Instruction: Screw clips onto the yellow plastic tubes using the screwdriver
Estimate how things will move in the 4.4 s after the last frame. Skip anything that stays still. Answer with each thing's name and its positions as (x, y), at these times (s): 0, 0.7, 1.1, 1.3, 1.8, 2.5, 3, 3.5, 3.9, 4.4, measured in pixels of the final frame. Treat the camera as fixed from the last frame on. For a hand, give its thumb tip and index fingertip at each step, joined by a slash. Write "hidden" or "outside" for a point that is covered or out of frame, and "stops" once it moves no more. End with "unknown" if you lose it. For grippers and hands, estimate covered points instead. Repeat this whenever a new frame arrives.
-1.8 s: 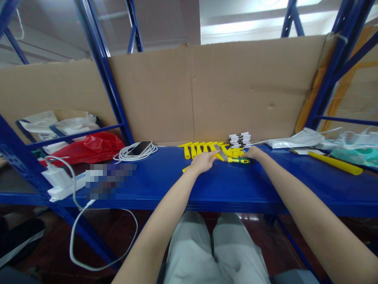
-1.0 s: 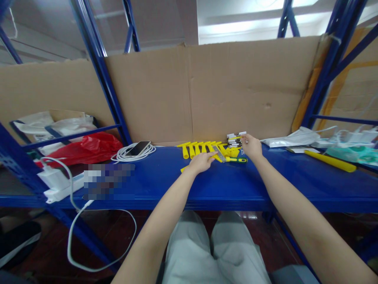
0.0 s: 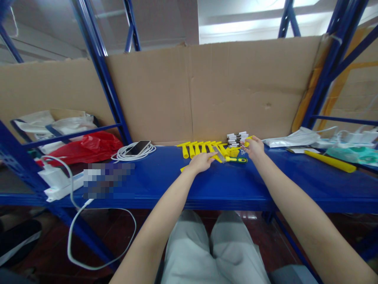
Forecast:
small yellow plastic clip plate: (247, 143) (235, 141) (225, 144) (218, 147) (218, 147) (215, 151) (215, 153) (216, 154) stops
left hand: (214, 158)/(217, 152) (213, 159)/(216, 152) (213, 159)/(216, 151) (213, 158)/(214, 149) (213, 158)/(213, 148) (213, 158)/(210, 147) (213, 157)/(210, 146) (213, 157)/(214, 147) (213, 156)/(215, 149) (214, 157)/(216, 150)
right hand: (244, 141)/(251, 135) (235, 145)/(236, 141) (226, 148)/(227, 144) (223, 149)/(223, 145) (222, 148)/(222, 144) (218, 151)/(216, 150) (216, 152)/(213, 154) (217, 148)/(213, 151) (226, 145)/(224, 144) (248, 149)/(242, 144)

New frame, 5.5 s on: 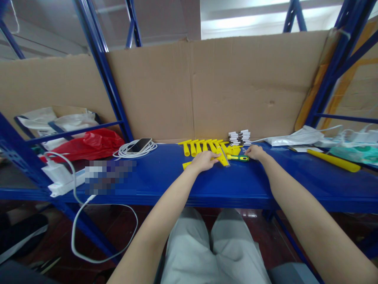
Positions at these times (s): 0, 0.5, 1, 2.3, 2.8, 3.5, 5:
small yellow plastic clip plate: (223, 159) (223, 159) (225, 160) (223, 155) (221, 153) (219, 153) (208, 144)
left hand: (218, 160)/(220, 155) (218, 161)/(220, 156) (219, 161)/(222, 156) (218, 156)/(220, 151) (215, 155)/(216, 146) (210, 156)/(215, 145) (212, 151)/(209, 150)

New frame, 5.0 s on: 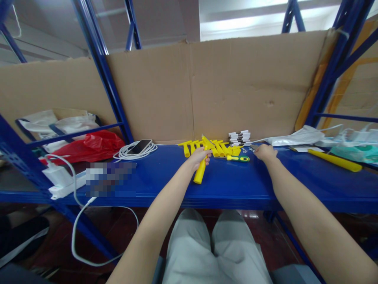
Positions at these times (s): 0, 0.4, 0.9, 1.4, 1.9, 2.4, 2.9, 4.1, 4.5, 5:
green and yellow screwdriver: (239, 159) (239, 159) (239, 159) (239, 159) (239, 159) (239, 159) (239, 159) (236, 150) (238, 141) (237, 136)
right hand: (253, 150)/(255, 149) (254, 151)/(253, 149) (253, 151)/(251, 150) (234, 144)/(232, 146) (220, 148)/(220, 149) (220, 148)/(221, 150) (219, 149)/(220, 144) (236, 153)/(236, 150) (238, 138)/(240, 139) (239, 132)/(240, 133)

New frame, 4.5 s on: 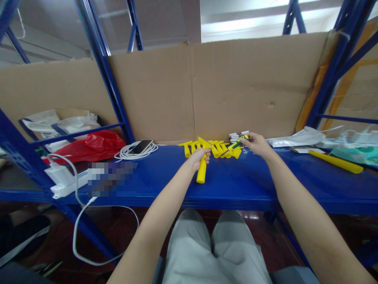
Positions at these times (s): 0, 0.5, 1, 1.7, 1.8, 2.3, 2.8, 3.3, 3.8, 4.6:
green and yellow screwdriver: (239, 142) (238, 137) (236, 137) (237, 137) (236, 137) (235, 139) (229, 139) stops
right hand: (238, 139)/(240, 140) (239, 133)/(240, 134) (239, 133)/(239, 133) (239, 133)/(240, 133) (239, 133)/(240, 133) (237, 134)/(239, 136) (231, 132)/(230, 134) (231, 133)/(231, 137) (235, 129)/(232, 137) (234, 131)/(233, 134)

